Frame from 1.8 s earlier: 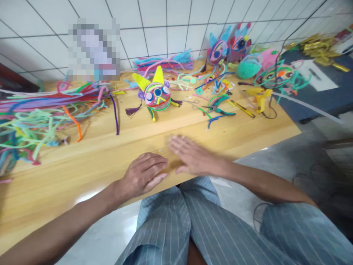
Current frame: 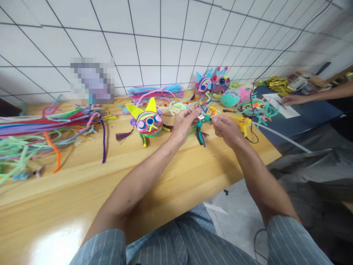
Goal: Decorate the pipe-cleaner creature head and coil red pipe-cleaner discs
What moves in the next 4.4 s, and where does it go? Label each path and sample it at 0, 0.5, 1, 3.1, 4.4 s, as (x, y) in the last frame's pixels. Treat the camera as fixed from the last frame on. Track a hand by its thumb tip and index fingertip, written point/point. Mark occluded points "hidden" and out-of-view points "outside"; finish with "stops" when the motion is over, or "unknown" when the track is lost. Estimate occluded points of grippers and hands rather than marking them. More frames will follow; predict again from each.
teal-handled pliers: (202, 121) (208, 126) (202, 137) (206, 139) (195, 137)
bunch of blue and green pipe-cleaner scraps: (201, 133) (201, 135) (199, 128) (201, 126) (201, 126)
left hand: (202, 106)/(197, 116) (202, 113)/(193, 121) (197, 117)/(191, 125) (211, 140)/(204, 145) (197, 132)/(192, 145)
right hand: (210, 117)/(213, 125) (211, 128)/(214, 129) (214, 136)/(215, 142) (208, 133)/(211, 139) (213, 119)/(211, 117)

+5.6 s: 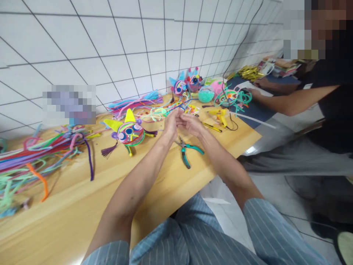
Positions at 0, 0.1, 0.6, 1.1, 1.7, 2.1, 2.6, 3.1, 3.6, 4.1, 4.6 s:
teal-handled pliers: (184, 147) (184, 147) (184, 147) (189, 137) (187, 133) stops
bunch of blue and green pipe-cleaner scraps: (178, 108) (179, 111) (183, 118) stops
left hand: (177, 104)/(183, 110) (184, 105)/(188, 104) (166, 150)/(175, 144) (146, 205)/(146, 182) (115, 178)/(121, 180) (116, 165)/(119, 165) (119, 164)/(120, 165) (130, 150)/(120, 145) (133, 145)/(125, 139) stops
right hand: (176, 115)/(175, 121) (172, 119)/(174, 121) (178, 144)/(177, 145) (196, 137)/(194, 136) (194, 131)/(194, 130) (153, 156)/(151, 156) (147, 128)/(148, 127) (142, 136)/(139, 125) (143, 139)/(142, 128) stops

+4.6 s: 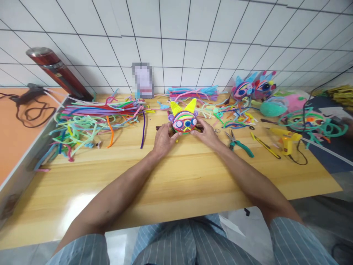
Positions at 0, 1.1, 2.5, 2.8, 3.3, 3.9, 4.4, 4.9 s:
left hand: (179, 133)/(174, 124) (177, 133)/(175, 121) (177, 132)/(177, 123) (177, 132)/(175, 121) (179, 140)/(174, 121) (180, 135)/(175, 121) stops

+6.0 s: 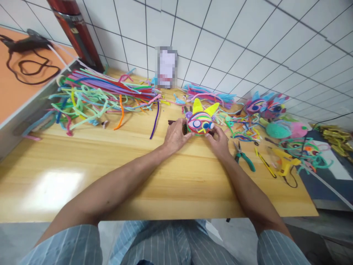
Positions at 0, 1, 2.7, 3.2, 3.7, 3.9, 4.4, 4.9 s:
pale peach pipe cleaner: hidden hidden hidden hidden (220, 115) (245, 106) (231, 150) (238, 177)
left hand: (194, 134)/(188, 123) (191, 131)/(184, 124) (229, 193)/(232, 175) (211, 168)/(203, 175) (208, 169)/(205, 174) (208, 169)/(206, 173) (210, 168)/(208, 167) (210, 173)/(204, 175)
right hand: (205, 133)/(207, 126) (202, 133)/(203, 127) (204, 167)/(197, 167) (230, 130)/(226, 130) (223, 119)/(222, 121) (243, 112)/(245, 117) (225, 161)/(221, 159) (234, 180)/(232, 177)

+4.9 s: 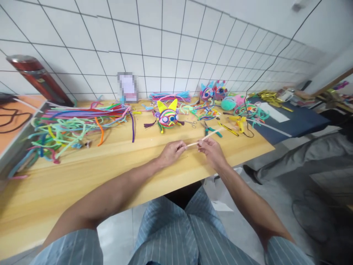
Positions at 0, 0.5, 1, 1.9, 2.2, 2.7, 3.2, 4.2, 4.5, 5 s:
pale peach pipe cleaner: (203, 139) (196, 131) (184, 143) (212, 110) hidden hidden hidden hidden hidden hidden
left hand: (186, 146)/(184, 151) (184, 144)/(183, 149) (177, 146)/(176, 151) (183, 157)/(179, 162) (182, 157)/(177, 161) (180, 152)/(175, 158) (103, 113)/(106, 110) stops
right hand: (198, 140)/(200, 141) (194, 148)/(192, 142) (189, 139)/(188, 142) (210, 111)/(209, 112) (207, 112)/(206, 114) (206, 112)/(205, 113) unknown

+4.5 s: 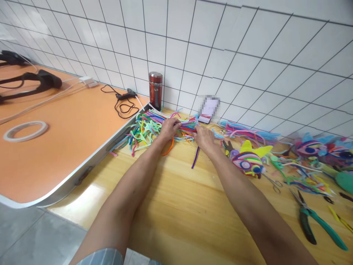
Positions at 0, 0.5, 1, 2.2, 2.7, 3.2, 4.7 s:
long red pipe cleaner: hidden hidden (191, 126) (279, 223) (286, 217) (260, 219) (286, 206)
left hand: (180, 124)/(181, 125) (180, 125)/(181, 125) (180, 126)/(182, 125) (258, 199)/(247, 192) (271, 222)/(255, 226) (255, 219)/(247, 228) (242, 211)/(237, 213)
right hand: (194, 133)/(193, 131) (197, 120)/(195, 118) (200, 124)/(197, 124) outside/(351, 262) (351, 237)/(347, 243) (267, 220)/(254, 216) (255, 205)/(244, 208)

